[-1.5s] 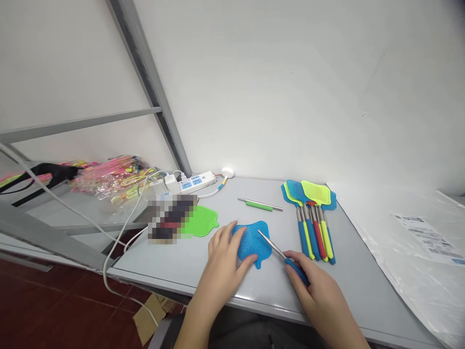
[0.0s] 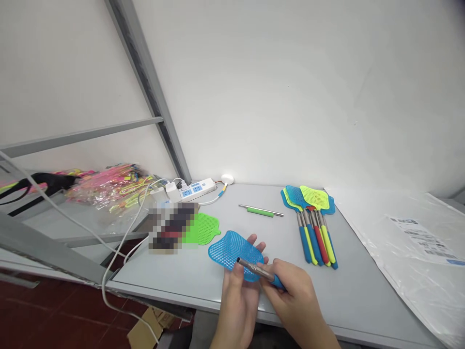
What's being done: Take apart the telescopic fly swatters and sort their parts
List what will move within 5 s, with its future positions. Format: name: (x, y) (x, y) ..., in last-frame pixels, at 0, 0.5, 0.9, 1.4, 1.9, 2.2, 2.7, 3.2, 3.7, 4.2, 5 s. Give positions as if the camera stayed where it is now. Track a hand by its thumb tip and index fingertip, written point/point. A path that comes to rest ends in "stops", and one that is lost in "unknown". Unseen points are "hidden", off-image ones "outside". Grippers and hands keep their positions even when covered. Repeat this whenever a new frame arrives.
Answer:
blue handle grip: (279, 283) (285, 289) (283, 295) (282, 296) (285, 297) (284, 296) (286, 295) (289, 294) (274, 289) (312, 310) outside
telescopic metal rod: (258, 270) (263, 269) (255, 275) (257, 280) (255, 277) (255, 278) (260, 273) (264, 272) (253, 270) (259, 283) (300, 309)
blue swatter head: (235, 255) (211, 252) (198, 251) (208, 251) (199, 247) (200, 245) (206, 238) (217, 232) (209, 234) (210, 252) (212, 278)
left hand: (234, 261)/(245, 240) (198, 252)/(217, 233) (194, 254)/(205, 229) (214, 251)/(220, 230) (203, 247)/(209, 224) (203, 247)/(210, 224) (221, 246)/(234, 232) (236, 247)/(247, 244) (229, 244)/(241, 247) (248, 273)/(258, 272) (264, 295)/(272, 287)
right hand: (263, 272)/(260, 284) (274, 285)/(264, 276) (270, 291)/(258, 278) (269, 293)/(258, 284) (271, 291)/(259, 284) (270, 292)/(260, 285) (274, 290)/(263, 282) (273, 288)/(265, 288) (262, 283)/(254, 284) (262, 288)/(257, 285) (298, 321)/(294, 309)

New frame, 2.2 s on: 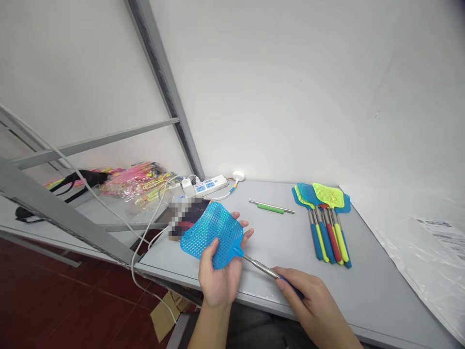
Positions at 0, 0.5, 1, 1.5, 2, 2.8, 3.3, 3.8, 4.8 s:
blue handle grip: (292, 287) (295, 286) (298, 285) (283, 279) (320, 301) outside outside outside outside
telescopic metal rod: (264, 269) (269, 264) (273, 263) (262, 261) (268, 272) (307, 299) (282, 300) (320, 310) (315, 246)
blue swatter head: (213, 235) (219, 229) (229, 223) (221, 224) (222, 241) (224, 263) (106, 264) (164, 242) (154, 186)
left hand: (216, 236)/(222, 215) (232, 235)/(244, 224) (246, 237)/(257, 236) (240, 235)/(251, 238) (257, 262)/(267, 263) (272, 282)/(280, 276) (161, 263)/(177, 263) (272, 285)/(285, 289) (202, 196)/(209, 196)
right hand: (279, 282)/(269, 275) (282, 281)/(272, 272) (282, 278)/(273, 278) (271, 272)/(263, 273) (271, 277)/(266, 275) (305, 309)/(301, 299) (341, 316)/(347, 331) (337, 324)/(330, 327) (435, 299)/(423, 295)

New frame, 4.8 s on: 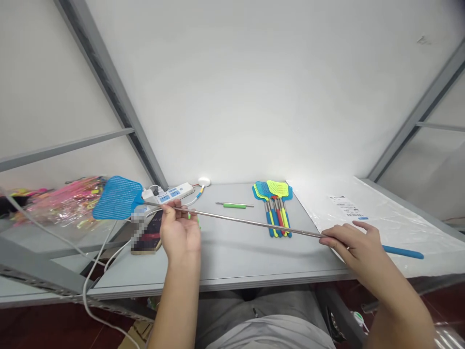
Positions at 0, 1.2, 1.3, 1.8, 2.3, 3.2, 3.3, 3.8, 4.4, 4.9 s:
blue handle grip: (402, 252) (329, 237) (329, 237) (333, 237) (329, 243) (323, 253) (321, 253) (293, 255) (258, 257) (276, 228)
telescopic metal rod: (262, 225) (209, 214) (207, 212) (204, 211) (199, 227) (232, 246) (228, 248) (240, 240) (236, 242) (266, 207)
blue swatter head: (118, 199) (112, 179) (111, 177) (102, 180) (61, 188) (91, 243) (85, 251) (202, 224) (199, 217) (249, 178)
left hand: (167, 204)/(175, 203) (221, 209)/(234, 211) (220, 210)/(233, 215) (210, 207)/(223, 209) (260, 231)/(271, 236) (106, 240)/(125, 227) (104, 244)/(124, 231) (223, 226)/(238, 225) (214, 221)/(228, 221) (259, 182)/(267, 196)
right hand: (324, 239)/(323, 240) (294, 234)/(293, 234) (295, 233)/(293, 236) (305, 235)/(301, 235) (292, 248)/(289, 248) (308, 254)/(309, 245) (305, 254)/(305, 247) (247, 243)/(252, 256) (262, 253)/(258, 272) (274, 229)/(272, 218)

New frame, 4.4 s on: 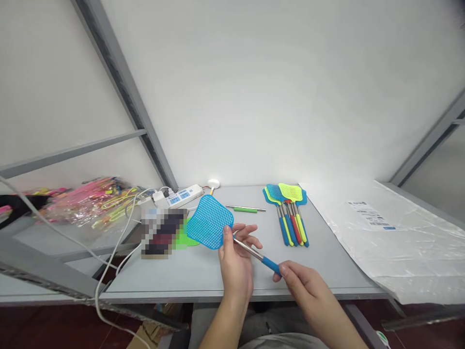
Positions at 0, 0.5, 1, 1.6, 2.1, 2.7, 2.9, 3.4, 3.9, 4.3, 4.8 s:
blue handle grip: (275, 268) (293, 235) (301, 217) (294, 223) (293, 220) (294, 221) (295, 222) (295, 220) hidden hidden hidden
telescopic metal rod: (251, 250) (281, 212) (295, 204) (289, 206) (288, 204) (289, 204) (290, 205) (290, 204) hidden hidden hidden
blue swatter head: (211, 222) (262, 180) (285, 187) stops
left hand: (227, 226)/(241, 227) (273, 185)/(282, 200) (286, 203)/(287, 203) (286, 207)/(287, 204) (287, 208)/(289, 205) (286, 210)/(290, 209) (286, 211)/(290, 212) (287, 206)/(284, 198) (297, 212)/(286, 202) (299, 214)/(288, 202) (277, 209)/(280, 204)
right hand: (279, 264)/(275, 284) (291, 237)/(287, 224) (304, 218)/(303, 215) (294, 222)/(293, 219) (297, 225)/(295, 225) (295, 230)/(296, 226) (298, 229)/(298, 229) (297, 225)/(304, 216) (294, 228)/(294, 216) (293, 228)/(293, 215) (295, 228)/(297, 216)

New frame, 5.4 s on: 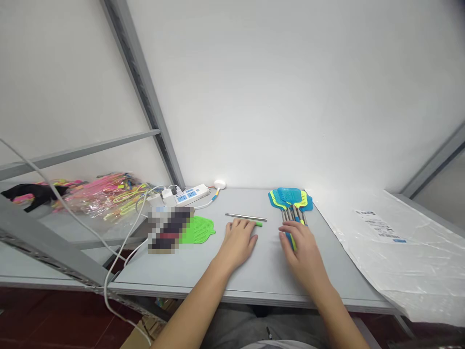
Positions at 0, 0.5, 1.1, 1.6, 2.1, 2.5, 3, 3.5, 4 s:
green handle grip: (251, 224) (237, 224) (237, 219) (231, 226) (238, 240) (249, 246) (248, 243) (249, 244) (242, 238)
telescopic metal rod: (246, 217) (234, 220) (241, 218) (236, 225) (257, 224) (269, 214) (275, 215) (274, 216) (258, 215)
left hand: (256, 235)/(259, 226) (245, 248)/(246, 238) (240, 241)/(235, 221) (234, 236)/(226, 218) (241, 239)/(231, 242) (252, 247)/(249, 255) (250, 249)/(251, 248) (249, 249)/(250, 247) (241, 241)/(244, 240)
right hand: (284, 233)/(280, 229) (239, 225)/(241, 224) (238, 222)/(240, 229) (234, 227)/(232, 233) (255, 208)/(250, 217) (272, 202)/(263, 211) (286, 197)/(278, 208) (285, 198)/(276, 211) (255, 208)/(251, 217)

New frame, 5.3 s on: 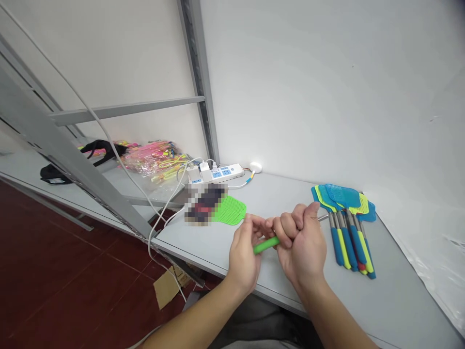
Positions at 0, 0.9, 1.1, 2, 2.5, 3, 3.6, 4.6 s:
green handle grip: (267, 244) (253, 228) (267, 235) (282, 250) (284, 253) (287, 256) (296, 266) hidden
telescopic metal rod: (302, 228) (259, 206) (281, 218) (303, 249) (306, 252) (308, 255) (318, 267) (319, 269)
green swatter head: (229, 210) (260, 223) (278, 247) (392, 251) (383, 250) (382, 254) (402, 268) (389, 268)
left hand: (247, 214)/(265, 228) (268, 225)/(264, 235) (277, 234)/(270, 244) (291, 258)/(283, 259) (292, 258)/(282, 261) (295, 261)/(285, 265) (303, 274)/(292, 274) (307, 273)/(301, 271)
right hand: (323, 201)/(300, 228) (260, 232)/(256, 229) (273, 245)/(281, 226) (378, 258)/(352, 264) (368, 262)/(346, 267) (363, 266)/(347, 265) (360, 265)/(362, 285) (350, 264)/(352, 292)

